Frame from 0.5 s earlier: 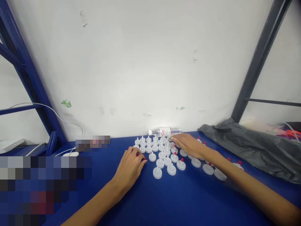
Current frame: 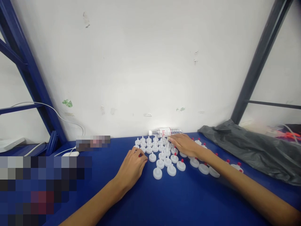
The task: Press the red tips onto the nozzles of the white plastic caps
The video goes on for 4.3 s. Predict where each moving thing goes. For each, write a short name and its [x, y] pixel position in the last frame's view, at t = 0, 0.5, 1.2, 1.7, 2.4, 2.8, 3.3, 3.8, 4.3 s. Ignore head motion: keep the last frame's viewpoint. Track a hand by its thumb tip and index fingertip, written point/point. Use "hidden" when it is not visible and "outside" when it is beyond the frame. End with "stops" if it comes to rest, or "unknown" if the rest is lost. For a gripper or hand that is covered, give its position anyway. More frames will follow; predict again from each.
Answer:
white plastic nozzle cap: hidden [167, 150] [158, 162] [156, 165] [169, 141] hidden hidden hidden hidden
small red tip: hidden [149, 152] [153, 161] hidden hidden hidden hidden hidden hidden
left hand: [146, 159]/[148, 161] [149, 153]/[150, 154] [154, 160]/[154, 162] [151, 162]/[153, 171] [145, 159]/[145, 155] [141, 160]/[141, 159] [141, 160]/[143, 159] [143, 160]/[143, 163] [145, 158]/[144, 160]
right hand: [170, 139]/[167, 139] [166, 153]/[163, 148] [162, 170]/[155, 168] [169, 173]/[152, 171] [169, 145]/[163, 140] [174, 139]/[170, 136] [174, 140]/[170, 135] [174, 139]/[170, 136] [171, 157]/[171, 155]

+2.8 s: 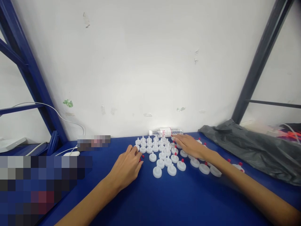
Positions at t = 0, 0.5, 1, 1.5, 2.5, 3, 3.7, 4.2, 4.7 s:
white plastic nozzle cap: [172, 169] [172, 169] [172, 169] [172, 169] [166, 163] [158, 171] [171, 176] stops
small red tip: hidden hidden hidden hidden hidden [162, 177] [171, 170] stops
left hand: [142, 160]/[142, 159] [142, 160]/[143, 159] [143, 160]/[144, 163] [145, 158]/[145, 160] [157, 169]/[162, 168] [169, 186]/[165, 160] [142, 159]/[144, 160] [139, 162]/[139, 165] [153, 162]/[156, 161]
right hand: [174, 139]/[171, 136] [174, 139]/[171, 135] [175, 139]/[170, 135] [171, 156]/[171, 155] [162, 168]/[158, 165] [165, 174]/[157, 174] [168, 176]/[171, 174] [169, 161]/[169, 159] [166, 161]/[162, 159]

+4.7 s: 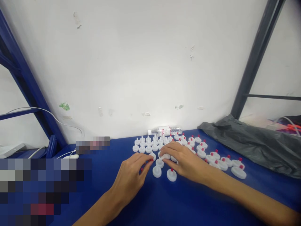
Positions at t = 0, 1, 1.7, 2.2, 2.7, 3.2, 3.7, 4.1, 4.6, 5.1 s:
white plastic nozzle cap: [165, 157] [158, 171] [168, 163] stops
white plastic nozzle cap: [161, 155] [161, 155] [161, 155] [163, 161] [159, 163] [158, 164] [159, 172] [163, 151] [161, 153] [159, 156]
small red tip: [152, 160] hidden hidden hidden hidden hidden hidden hidden hidden [169, 158]
small red tip: hidden hidden hidden [149, 158] [154, 160] [153, 163] [154, 168] [158, 147] [159, 149] [159, 151]
left hand: [151, 162]/[154, 161] [167, 182]/[167, 172] [148, 166]/[150, 167] [150, 160]/[150, 160] [152, 161]/[154, 161] [153, 165]/[155, 165] [153, 168]/[152, 182] [144, 160]/[146, 152] [141, 159]/[142, 155] [141, 157]/[144, 159]
right hand: [165, 160]/[161, 158] [166, 172]/[157, 178] [165, 155]/[162, 155] [164, 164]/[159, 159] [162, 169]/[164, 169] [164, 171]/[166, 175] [164, 179]/[163, 181] [164, 155]/[158, 153] [165, 155]/[157, 153] [167, 148]/[164, 152]

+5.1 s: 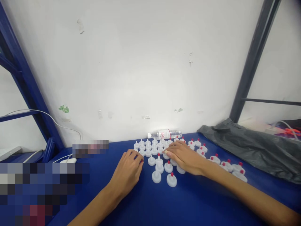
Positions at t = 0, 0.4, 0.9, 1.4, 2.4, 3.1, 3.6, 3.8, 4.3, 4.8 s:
white plastic nozzle cap: [166, 155] [164, 153] [159, 165] [158, 173] [164, 157] [164, 155] [164, 155] [164, 155] hidden hidden
white plastic nozzle cap: hidden hidden hidden hidden hidden hidden hidden hidden [169, 152] [160, 164]
small red tip: hidden hidden [155, 165] hidden hidden [164, 151] hidden hidden hidden hidden
left hand: [141, 161]/[144, 163] [146, 160]/[149, 159] [154, 166]/[158, 167] [161, 183]/[165, 167] [149, 181]/[163, 164] [149, 180]/[163, 162] [137, 160]/[141, 159] [139, 162]/[140, 159] [142, 161]/[144, 163] [150, 164]/[155, 161]
right hand: [168, 152]/[164, 156] [166, 157]/[158, 152] [163, 171]/[158, 172] [169, 174]/[166, 186] [165, 155]/[164, 161] [168, 150]/[162, 149] [168, 149]/[165, 145] [168, 149]/[165, 146] [167, 154]/[163, 153] [162, 170]/[163, 167]

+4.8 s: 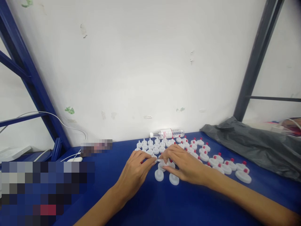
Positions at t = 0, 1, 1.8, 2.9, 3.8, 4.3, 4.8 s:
white plastic nozzle cap: [162, 162] [160, 165] [163, 155] [170, 147] hidden hidden hidden
white plastic nozzle cap: hidden hidden hidden hidden [172, 139] [163, 165] [162, 164]
small red tip: hidden [155, 163] [159, 153] hidden hidden hidden hidden
left hand: [152, 163]/[158, 159] [155, 165]/[157, 163] [149, 162]/[152, 166] [148, 166]/[151, 163] [148, 164]/[152, 163] [152, 165]/[158, 161] [152, 166]/[159, 162]
right hand: [164, 168]/[165, 165] [166, 170]/[162, 172] [168, 159]/[164, 161] [172, 145]/[167, 147] [171, 142]/[168, 136] [163, 170]/[156, 162] [163, 174]/[160, 167]

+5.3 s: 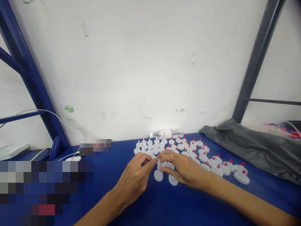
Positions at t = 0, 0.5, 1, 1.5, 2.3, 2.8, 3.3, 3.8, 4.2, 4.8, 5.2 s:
white plastic nozzle cap: [161, 164] [162, 162] [161, 169] [168, 149] [172, 141] hidden hidden hidden hidden hidden hidden
white plastic nozzle cap: hidden hidden hidden hidden hidden hidden hidden [161, 152] [156, 160] [153, 159] [157, 166]
left hand: [151, 167]/[162, 160] [152, 165]/[159, 159] [152, 169]/[155, 177] [150, 165]/[152, 166] [140, 163]/[144, 165] [142, 164]/[148, 165] [143, 165]/[148, 165] [142, 154]/[147, 152] [149, 159]/[152, 161] [149, 158]/[150, 161] [152, 168]/[157, 154]
right hand: [164, 171]/[159, 163] [162, 170]/[159, 156] [161, 177]/[158, 165] [166, 155]/[163, 153] [172, 140]/[169, 141] [169, 141]/[167, 142] [163, 137]/[169, 145] [162, 155]/[156, 151] [159, 167]/[153, 161] [160, 167]/[156, 165] [165, 170]/[157, 174]

